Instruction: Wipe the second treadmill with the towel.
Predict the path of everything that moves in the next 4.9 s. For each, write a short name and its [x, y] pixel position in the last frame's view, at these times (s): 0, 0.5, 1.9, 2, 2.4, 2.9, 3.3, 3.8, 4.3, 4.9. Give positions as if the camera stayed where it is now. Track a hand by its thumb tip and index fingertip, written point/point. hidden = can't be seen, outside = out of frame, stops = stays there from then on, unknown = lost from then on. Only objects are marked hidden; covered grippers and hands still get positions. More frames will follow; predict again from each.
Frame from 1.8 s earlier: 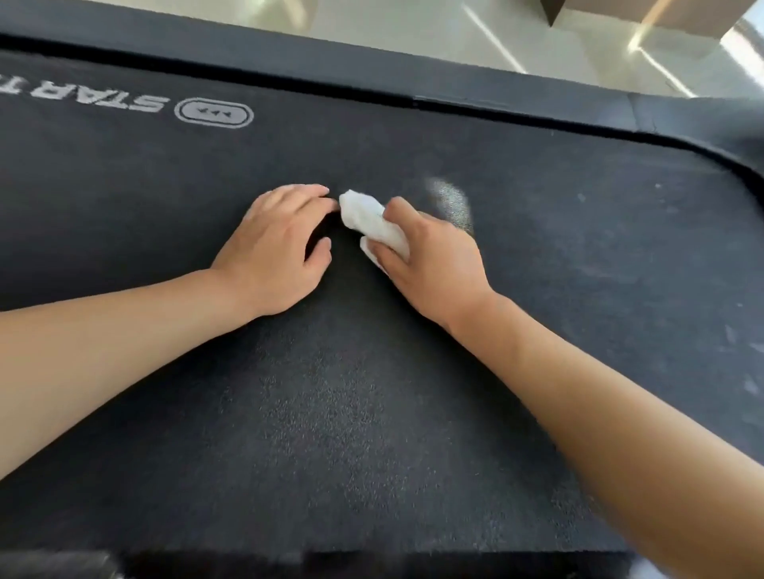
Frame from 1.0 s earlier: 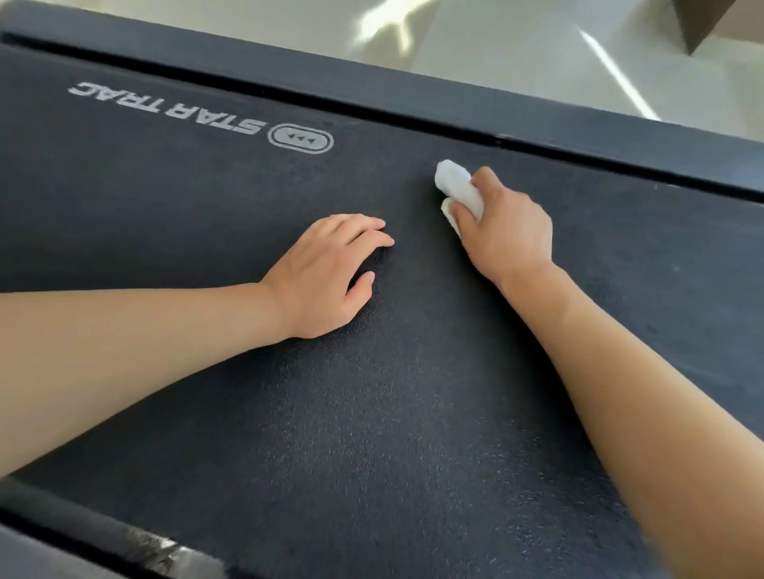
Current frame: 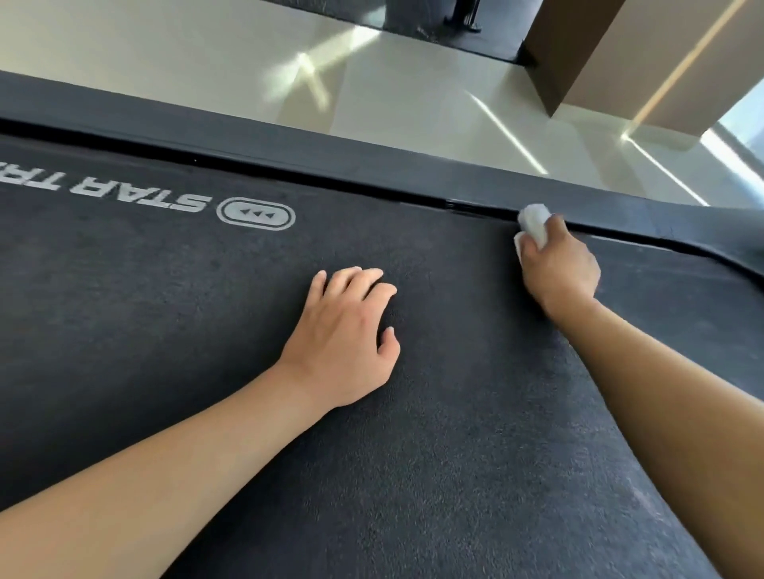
white towel: [532, 229] [410, 207] [445, 365] [523, 280] [508, 452] [560, 335] [585, 292] [548, 285] [471, 231] [591, 387]
left hand: [387, 331]/[383, 300] [333, 335]/[359, 308] [342, 366]/[353, 332] [370, 378]/[375, 339] [463, 388]/[465, 349] [467, 388]/[466, 351] [445, 353]/[442, 321] [436, 329]/[433, 299] [436, 331]/[432, 299] [395, 408]/[409, 370]
right hand: [528, 236]/[547, 237] [400, 216]/[421, 212] [454, 382]/[473, 373] [519, 291]/[545, 295] [524, 490]/[540, 475] [553, 359]/[584, 363] [581, 309]/[604, 312] [550, 301]/[571, 298] [470, 246]/[485, 241] [583, 408]/[626, 423]

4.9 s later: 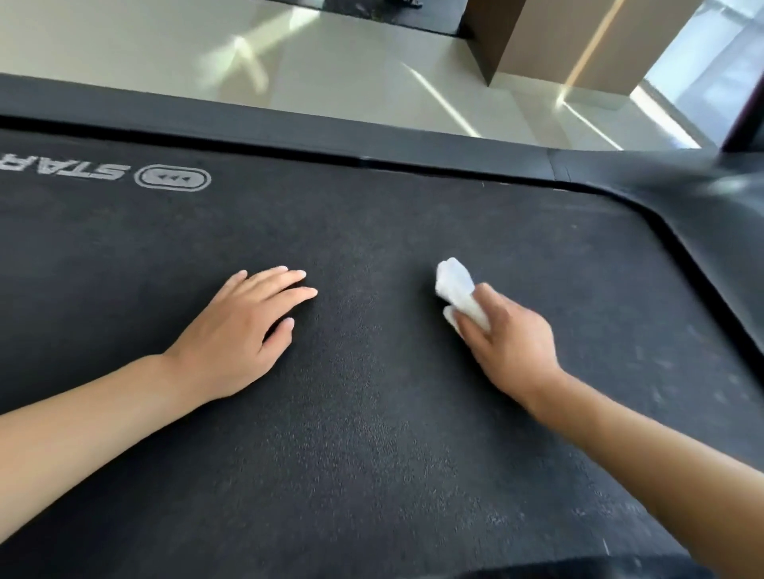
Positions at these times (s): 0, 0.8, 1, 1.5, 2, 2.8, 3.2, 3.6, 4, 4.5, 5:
white towel: [460, 295] [324, 374] [305, 423] [229, 504] [370, 277] [325, 377] [484, 218] [283, 445] [452, 248] [476, 226] [383, 282]
left hand: [289, 322]/[309, 297] [286, 342]/[306, 309] [285, 345]/[305, 308] [257, 333]/[280, 302] [258, 335]/[279, 304] [288, 330]/[308, 299] [298, 320]/[315, 292] [298, 322]/[315, 293] [297, 321]/[317, 293] [318, 312]/[332, 285] [311, 311]/[327, 285]
right hand: [455, 313]/[486, 320] [333, 405]/[355, 381] [322, 440]/[334, 414] [265, 529]/[275, 499] [369, 299]/[401, 294] [335, 405]/[354, 385] [475, 225]/[496, 224] [308, 470]/[320, 445] [448, 267]/[471, 266] [468, 237]/[491, 244] [385, 299]/[411, 295]

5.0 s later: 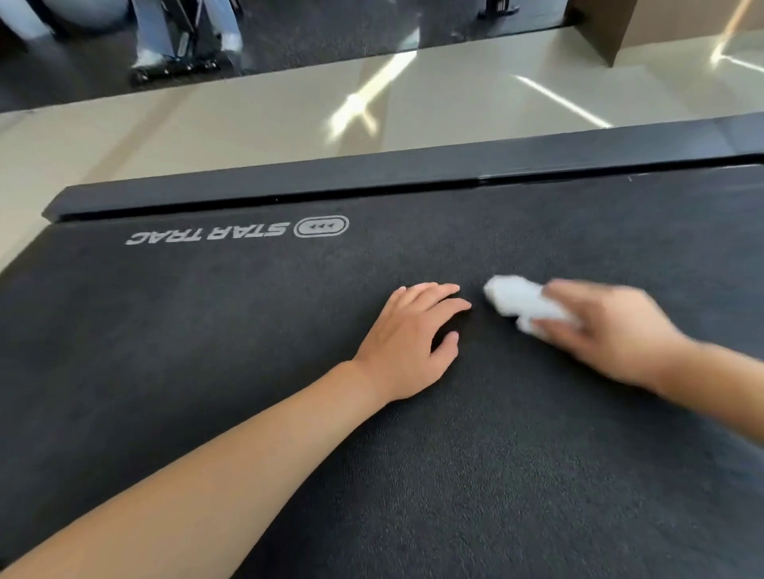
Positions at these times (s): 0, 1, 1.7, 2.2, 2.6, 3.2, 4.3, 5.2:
white towel: [525, 302] [535, 284] [521, 195] outside [725, 365] [690, 452] [717, 149] outside
left hand: [452, 335]/[463, 309] [486, 306]/[487, 277] [515, 282]/[517, 258] [512, 294]/[517, 272] [610, 348]/[617, 325] [653, 314]/[649, 284] [649, 316]/[650, 289] [668, 399]/[679, 368]
right hand: [531, 320]/[560, 314] [538, 301]/[572, 297] [524, 209]/[539, 196] outside [735, 394]/outside [728, 491]/[732, 470] [716, 163]/[735, 151] outside

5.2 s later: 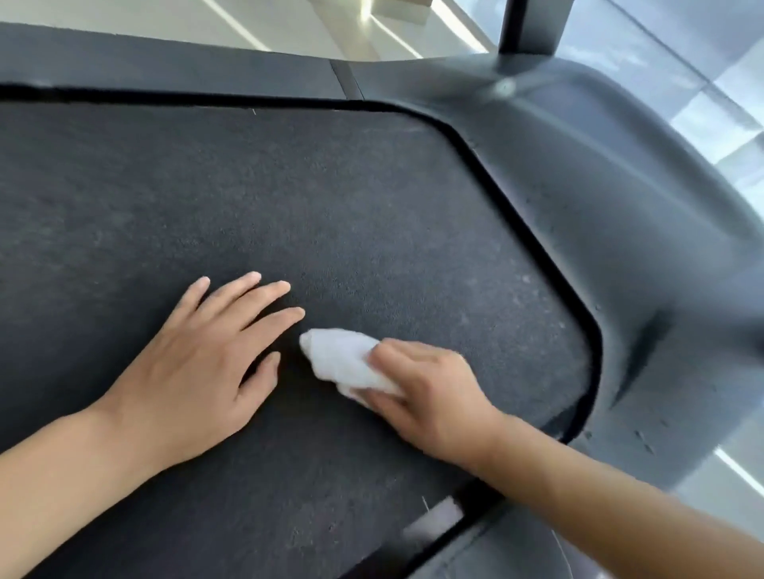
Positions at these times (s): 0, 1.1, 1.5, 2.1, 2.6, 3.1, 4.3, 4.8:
white towel: [347, 363] [368, 178] [518, 270] [300, 175] [429, 253] [527, 293] outside [473, 281]
left hand: [269, 356]/[289, 317] [283, 365]/[300, 322] [281, 366]/[302, 333] [282, 366]/[302, 332] [280, 364]/[298, 325] [255, 394]/[279, 351] [202, 416]/[231, 372] [176, 433]/[213, 376]
right hand: [362, 383]/[389, 377] [367, 192]/[387, 191] [508, 279]/[539, 294] [302, 196]/[326, 193] [423, 272]/[454, 276] [514, 303]/[551, 318] outside [463, 287]/[493, 293]

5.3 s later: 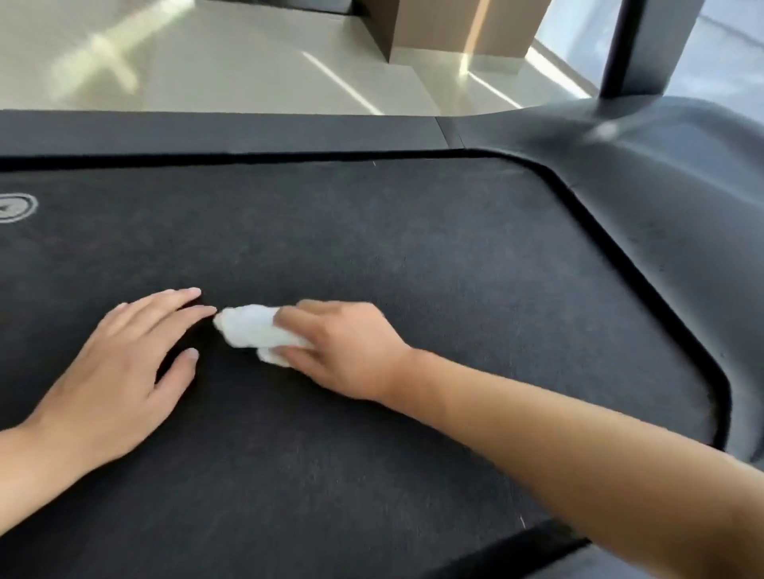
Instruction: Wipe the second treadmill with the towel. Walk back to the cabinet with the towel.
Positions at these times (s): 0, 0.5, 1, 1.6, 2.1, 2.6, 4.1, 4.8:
white towel: [260, 331] [346, 269] [287, 245] [247, 379] outside hidden hidden hidden
left hand: [195, 354]/[212, 313] [212, 350]/[227, 314] [192, 351]/[212, 315] [49, 564]/[75, 487] outside unknown
right hand: [280, 349]/[293, 330] [350, 285]/[370, 280] [292, 256]/[317, 255] [239, 390]/[280, 388] outside unknown

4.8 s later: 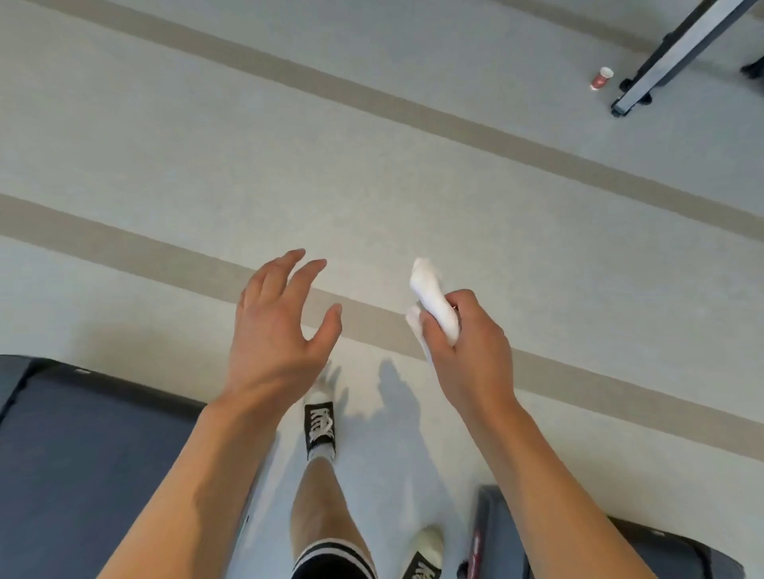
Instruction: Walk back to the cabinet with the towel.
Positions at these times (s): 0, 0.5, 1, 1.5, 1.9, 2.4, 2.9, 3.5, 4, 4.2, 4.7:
white towel: [432, 303] [263, 30] outside outside outside outside outside outside outside outside outside
left hand: [333, 306]/[323, 263] [182, 62]/[171, 40] outside outside outside outside outside outside outside outside outside
right hand: [432, 313]/[442, 322] [262, 44]/[280, 51] outside outside outside outside outside outside outside outside outside

